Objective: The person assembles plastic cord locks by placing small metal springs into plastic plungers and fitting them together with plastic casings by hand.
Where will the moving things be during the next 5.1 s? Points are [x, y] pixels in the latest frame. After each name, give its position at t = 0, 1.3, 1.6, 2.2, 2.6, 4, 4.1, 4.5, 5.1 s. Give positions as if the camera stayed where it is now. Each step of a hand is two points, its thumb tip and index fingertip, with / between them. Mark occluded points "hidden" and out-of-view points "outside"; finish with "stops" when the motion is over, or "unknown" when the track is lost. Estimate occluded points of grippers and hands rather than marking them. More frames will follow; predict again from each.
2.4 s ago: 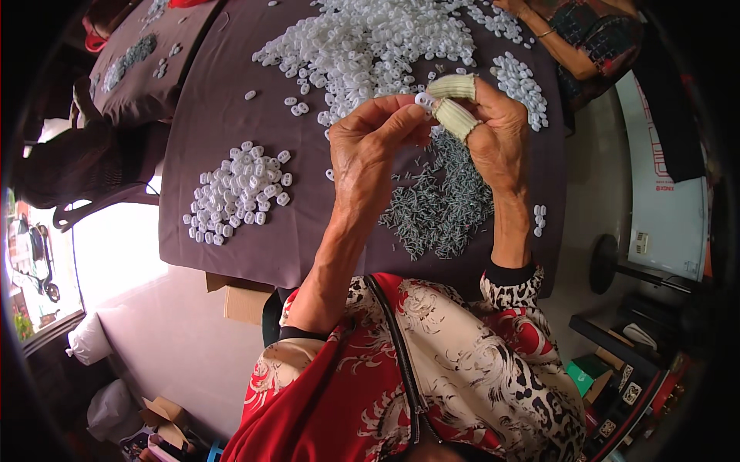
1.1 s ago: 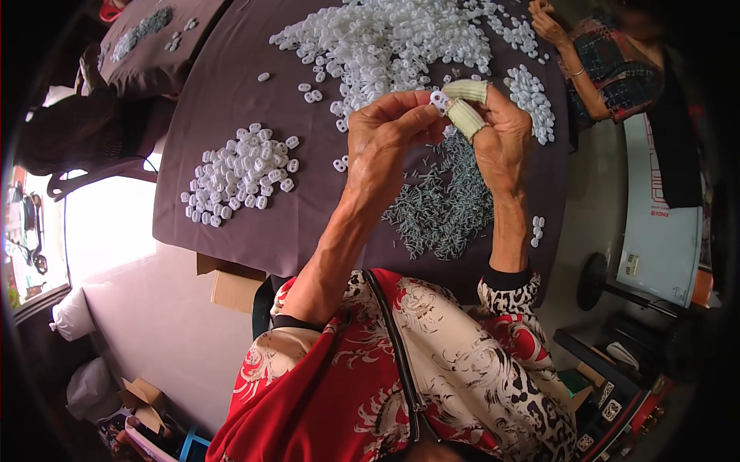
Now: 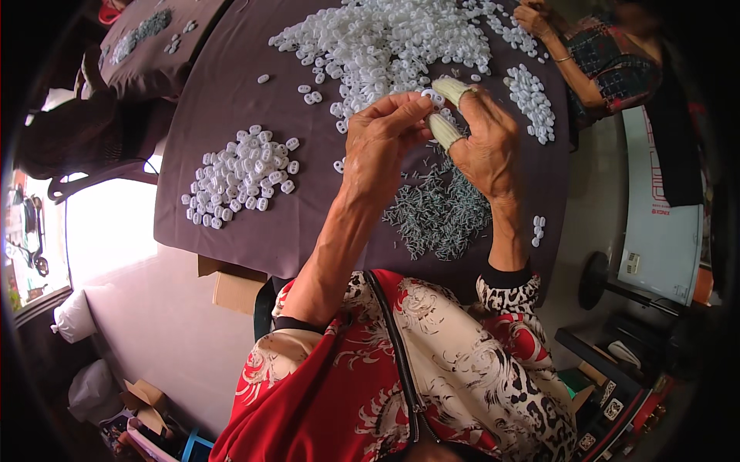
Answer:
white plastic cord lock: [432, 98] [443, 106] [444, 109] [445, 112] [449, 113] [449, 119] stops
left hand: [423, 100]/[427, 101] [428, 100]/[434, 106] [430, 100]/[436, 109] [430, 102]/[439, 113] [437, 109]/[443, 116] stops
right hand: [447, 119]/[446, 89] [452, 125]/[450, 99] [450, 126]/[451, 97] [461, 130]/[453, 101] [454, 128]/[455, 103] [468, 132]/[457, 112] stops

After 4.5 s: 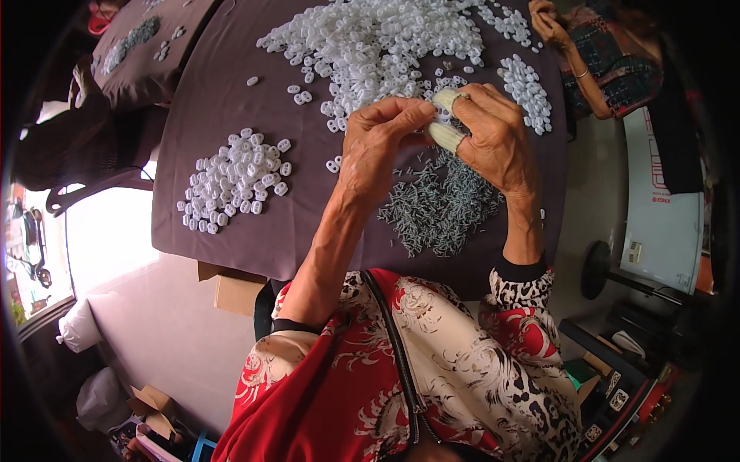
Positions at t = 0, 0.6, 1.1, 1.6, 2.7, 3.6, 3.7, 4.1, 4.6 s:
left hand: [425, 106]/[433, 112] [426, 108]/[432, 114] [433, 112]/[437, 116] [434, 114]/[438, 118] [432, 118]/[433, 120] [429, 120]/[431, 122] [428, 117]/[431, 120] [426, 110]/[430, 112] [440, 118]/[440, 120]
right hand: [459, 125]/[450, 103] [456, 123]/[448, 107] [463, 125]/[459, 115] [459, 127]/[460, 117] [452, 126]/[455, 111] [460, 128]/[452, 118] [457, 125]/[452, 115] [453, 115]/[448, 103] [461, 109]/[447, 106]

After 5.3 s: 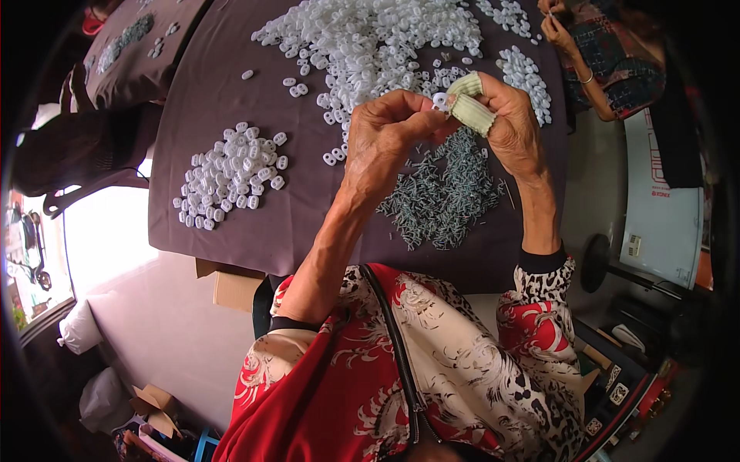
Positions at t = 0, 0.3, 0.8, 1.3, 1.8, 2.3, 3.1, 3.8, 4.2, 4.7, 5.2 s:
white plastic cord lock: [441, 102] [440, 102] [444, 100] [444, 99] [437, 96] [438, 100] [446, 102] [448, 106] [446, 108] [448, 112] [452, 112]
left hand: [440, 114]/[438, 119] [439, 113]/[439, 117] [440, 107]/[443, 110] [440, 106]/[440, 106] [428, 97]/[433, 101] [422, 93]/[430, 98] [435, 96]/[442, 104] [430, 96]/[438, 102] [432, 100]/[437, 104] [435, 104]/[440, 111] [435, 103]/[440, 109]
right hand: [469, 100]/[449, 99] [459, 108]/[449, 102] [463, 103]/[453, 102] [462, 102]/[453, 99] [447, 117]/[445, 87] [450, 112]/[450, 86] [456, 116]/[458, 91] [457, 118]/[459, 97] [454, 119]/[458, 100] [452, 119]/[461, 106] [455, 122]/[463, 108]

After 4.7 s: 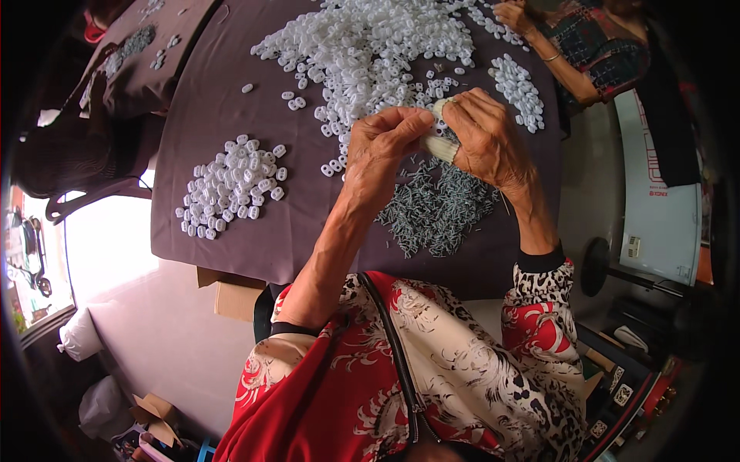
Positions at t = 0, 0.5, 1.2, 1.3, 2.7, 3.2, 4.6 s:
white plastic cord lock: [438, 122] [442, 123] [442, 123] [442, 123] [439, 127] [433, 114] [408, 114]
left hand: [426, 115]/[431, 121] [426, 115]/[431, 120] [427, 115]/[432, 120] [427, 115]/[433, 120] [424, 115]/[431, 124] [419, 110]/[429, 115] [413, 124]/[416, 128]
right hand: [443, 129]/[451, 116] [446, 132]/[453, 118] [442, 133]/[453, 113] [443, 133]/[453, 114] [442, 138]/[444, 113] [450, 132]/[446, 104] [427, 116]/[421, 109]

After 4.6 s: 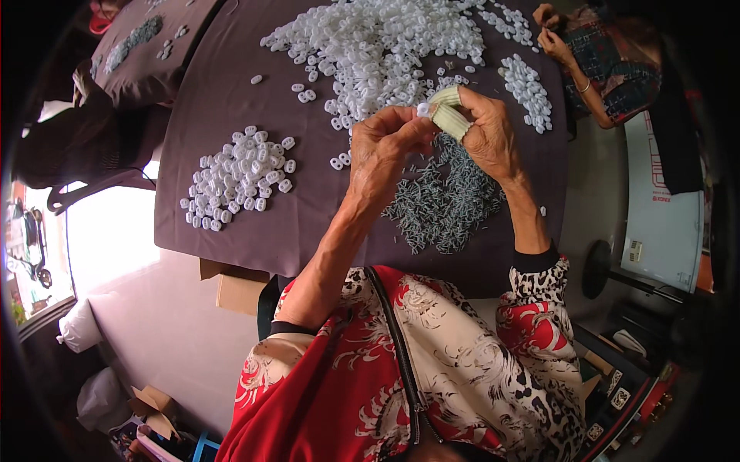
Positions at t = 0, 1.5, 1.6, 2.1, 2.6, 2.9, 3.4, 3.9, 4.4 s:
white plastic cord lock: [423, 110] [414, 120] [415, 119] [339, 116] hidden hidden hidden hidden hidden
left hand: [429, 120]/[430, 124] [393, 115]/[403, 117] [395, 115]/[404, 117] [326, 116]/[329, 116] [247, 159]/[238, 153] [321, 140]/[317, 122] [307, 93]/[297, 74] [381, 102]/[369, 84] [380, 114]/[379, 91]
right hand: [441, 112]/[435, 105] [429, 129]/[420, 106] [430, 130]/[421, 108] [417, 122]/[410, 102] [413, 136]/[410, 126] [439, 128]/[436, 119] [467, 131]/[468, 124] [448, 102]/[448, 87] [413, 90]/[417, 87]

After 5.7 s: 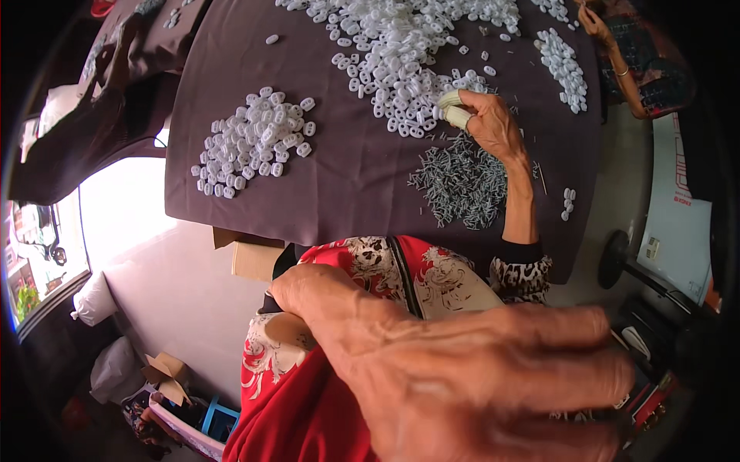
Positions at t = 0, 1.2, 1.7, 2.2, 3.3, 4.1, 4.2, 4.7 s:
small white plastic plunger: hidden hidden [401, 134] [424, 118] hidden hidden hidden [437, 56]
white plastic casing: hidden hidden hidden hidden [341, 61] [393, 59] [409, 65] [425, 51]
left hand: [556, 432]/[590, 409] [403, 133]/[406, 120] [398, 137]/[396, 129] [420, 129]/[417, 122] [341, 73]/[338, 64] [387, 61]/[385, 54] [404, 66]/[405, 58] [447, 74]/[437, 47]
right hand: [455, 109]/[442, 102] [439, 129]/[440, 127] [442, 129]/[436, 120] [440, 128]/[434, 118] [440, 135]/[433, 124] [452, 95]/[440, 86] [467, 70]/[446, 65] [462, 68]/[449, 47]

